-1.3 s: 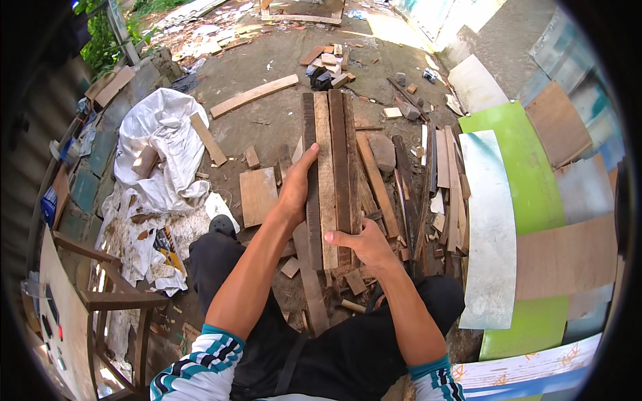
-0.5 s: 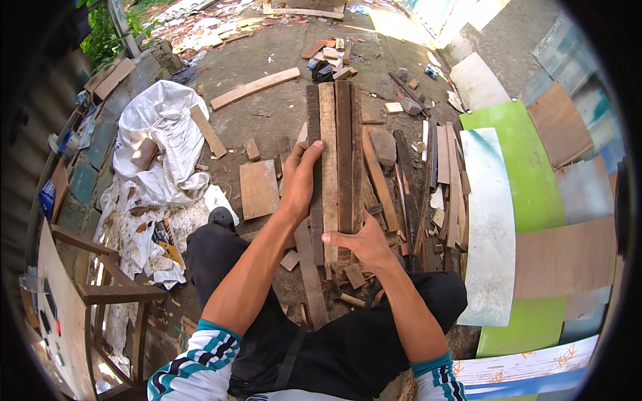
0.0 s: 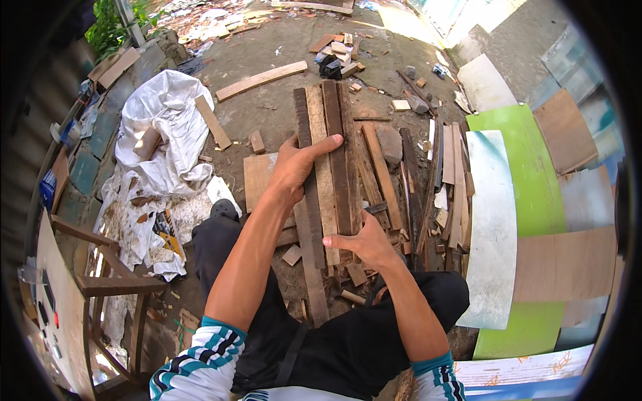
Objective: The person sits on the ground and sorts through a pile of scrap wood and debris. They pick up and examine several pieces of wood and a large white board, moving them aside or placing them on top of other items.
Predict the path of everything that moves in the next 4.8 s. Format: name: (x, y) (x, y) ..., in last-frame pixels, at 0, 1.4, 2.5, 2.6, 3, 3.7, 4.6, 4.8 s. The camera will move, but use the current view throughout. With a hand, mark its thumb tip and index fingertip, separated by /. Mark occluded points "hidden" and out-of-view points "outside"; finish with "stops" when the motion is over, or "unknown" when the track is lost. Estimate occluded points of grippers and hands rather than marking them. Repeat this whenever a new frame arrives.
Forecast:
bundle of short wooden strips: (329, 172) (330, 173) (330, 173) (331, 173) (333, 173) (332, 172) (342, 180) (342, 176)
left hand: (340, 140)/(324, 136) (334, 133)/(325, 140) (338, 141)/(326, 140) (339, 140)/(327, 141) (342, 141)/(328, 140) (342, 140)/(330, 139) (340, 139)/(347, 145) (333, 127)/(339, 137)
right hand: (326, 240)/(333, 210) (329, 235)/(337, 214) (328, 237)/(339, 209) (330, 236)/(341, 210) (333, 225)/(342, 215) (330, 229)/(342, 218) (373, 211)/(335, 210) (372, 206)/(339, 204)

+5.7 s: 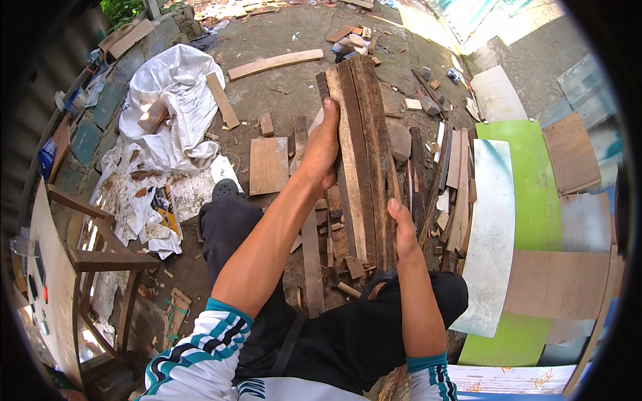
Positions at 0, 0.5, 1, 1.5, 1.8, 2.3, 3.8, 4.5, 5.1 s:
bundle of short wooden strips: (361, 160) (358, 161) (340, 145) (338, 157) (333, 160) (329, 158) (330, 164) (284, 201) (259, 207)
long flat brown plank: (309, 226) (309, 226) (309, 226) (309, 226) (309, 226) (309, 226) (309, 226) (309, 226) (307, 213)
left hand: (328, 97)/(357, 111) (326, 100)/(356, 118) (290, 103)/(347, 107) (272, 95)/(311, 98) (270, 102)/(307, 104) (261, 99)/(298, 99) (297, 100)/(342, 117) (286, 152)/(287, 171) (252, 150)/(262, 169)
right hand: (388, 201)/(362, 197) (378, 196)/(369, 182) (347, 204)/(387, 165) (361, 225)/(386, 183) (372, 216)/(385, 187) (359, 238)/(388, 180) (342, 254)/(354, 202) (355, 265)/(365, 241) (301, 307)/(326, 288)

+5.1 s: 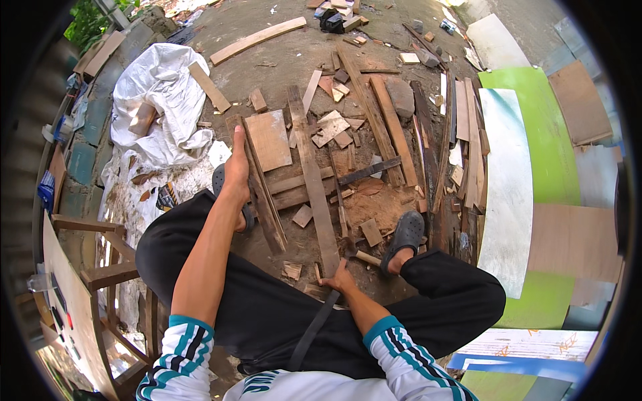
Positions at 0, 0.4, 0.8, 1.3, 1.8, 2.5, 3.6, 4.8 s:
bundle of short wooden strips: (259, 186) (243, 196) (248, 194) (243, 200) (235, 198) (241, 190) (238, 197) (314, 228)
long flat brown plank: (314, 183) (312, 178) (309, 176) (308, 176) (303, 160) (299, 145) (289, 153) (286, 151)
left hand: (240, 128)/(256, 146) (236, 138)/(253, 156) (242, 136)/(256, 156) (235, 142)/(252, 159) (232, 146)/(244, 166) (235, 144)/(245, 163) (238, 148)/(248, 170) (280, 187)/(305, 194)
right hand: (321, 283)/(345, 259) (326, 278)/(345, 255) (329, 272)/(344, 249) (322, 271)/(341, 249) (318, 247)/(335, 224) (317, 211)/(330, 197) (299, 246)/(316, 226) (310, 244)/(309, 236)

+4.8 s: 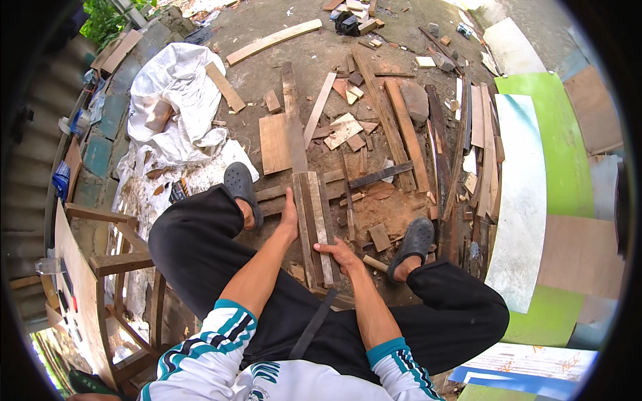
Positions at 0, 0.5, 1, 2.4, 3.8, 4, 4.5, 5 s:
bundle of short wooden strips: (316, 229) (321, 223) (326, 202) (390, 241) stops
rectangular plywood panel: (276, 142) (276, 142) (276, 142) (267, 123) (340, 161) (340, 161) (342, 167) (329, 178)
short dark wooden strip: hidden hidden (343, 214) (379, 235) (374, 190) (375, 189) (377, 188) (367, 182)
left hand: (289, 187)/(314, 195) (322, 195)/(315, 199) (318, 174)/(318, 189) (242, 130)/(236, 144) (309, 191)/(306, 202) (308, 191)/(307, 202) (313, 194)/(313, 199) (300, 164)/(312, 173)
right hand: (315, 246)/(315, 237) (335, 222)/(325, 227) (340, 213)/(324, 218) (376, 227)/(384, 236) (375, 189)/(373, 186) (377, 188)/(373, 184) (376, 191)/(378, 183) (365, 191)/(372, 178)

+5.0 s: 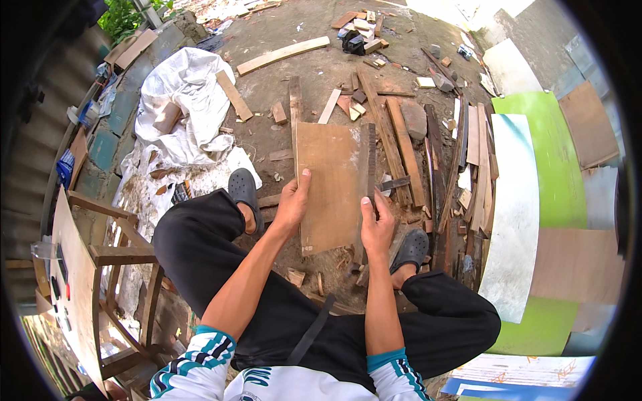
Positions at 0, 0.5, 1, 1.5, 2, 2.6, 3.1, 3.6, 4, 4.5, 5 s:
rectangular plywood panel: (331, 186) (340, 176) (342, 178) (344, 178) (345, 181) (345, 181) (344, 179) (343, 179) (344, 179) (337, 182) (346, 184)
short dark wooden strip: (367, 190) (327, 182) (324, 185) (324, 189) (328, 194) (327, 195) (328, 196) (328, 196) (329, 197) (330, 199) (318, 198)
left hand: (307, 170)/(316, 181) (312, 173)/(318, 176) (308, 174)/(323, 180) (310, 180)/(327, 184) (313, 183)/(330, 188) (311, 184)/(329, 191) (314, 183)/(332, 189) (314, 183)/(332, 188) (315, 184)/(333, 188) (315, 179)/(335, 188) (313, 170)/(329, 188)
right hand: (365, 198)/(372, 187) (325, 211)/(340, 193) (320, 216)/(335, 196) (323, 217)/(336, 197) (324, 222)/(337, 197) (325, 223)/(336, 198) (326, 222)/(337, 198) (327, 222)/(336, 197) (328, 221)/(337, 197) (324, 224)/(339, 196) (315, 227)/(325, 200)

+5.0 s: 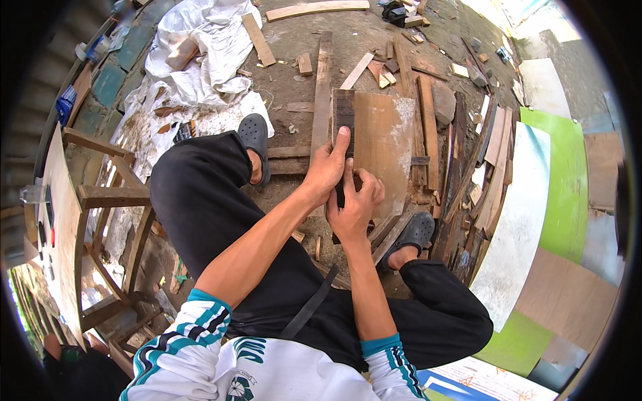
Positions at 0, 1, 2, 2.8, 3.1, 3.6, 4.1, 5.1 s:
rectangular plywood panel: (379, 150) (362, 140) (384, 136) (386, 141) (385, 146) (380, 148) (379, 150) (327, 192)
short dark wooden strip: (343, 158) (322, 154) (339, 121) (347, 128) (347, 130) (343, 131) (340, 132) (290, 203)
left hand: (346, 127)/(355, 150) (301, 111)/(331, 125) (331, 118)/(327, 126) (341, 126)/(335, 131) (342, 129)/(336, 134) (338, 128)/(335, 137) (334, 127)/(333, 138) (304, 174)/(288, 174)
right hand: (333, 189)/(350, 162) (392, 192)/(393, 178) (343, 184)/(352, 158) (358, 174)/(354, 173) (358, 174)/(350, 174) (360, 174)/(354, 168) (364, 172)/(356, 167) (344, 202)/(345, 200)

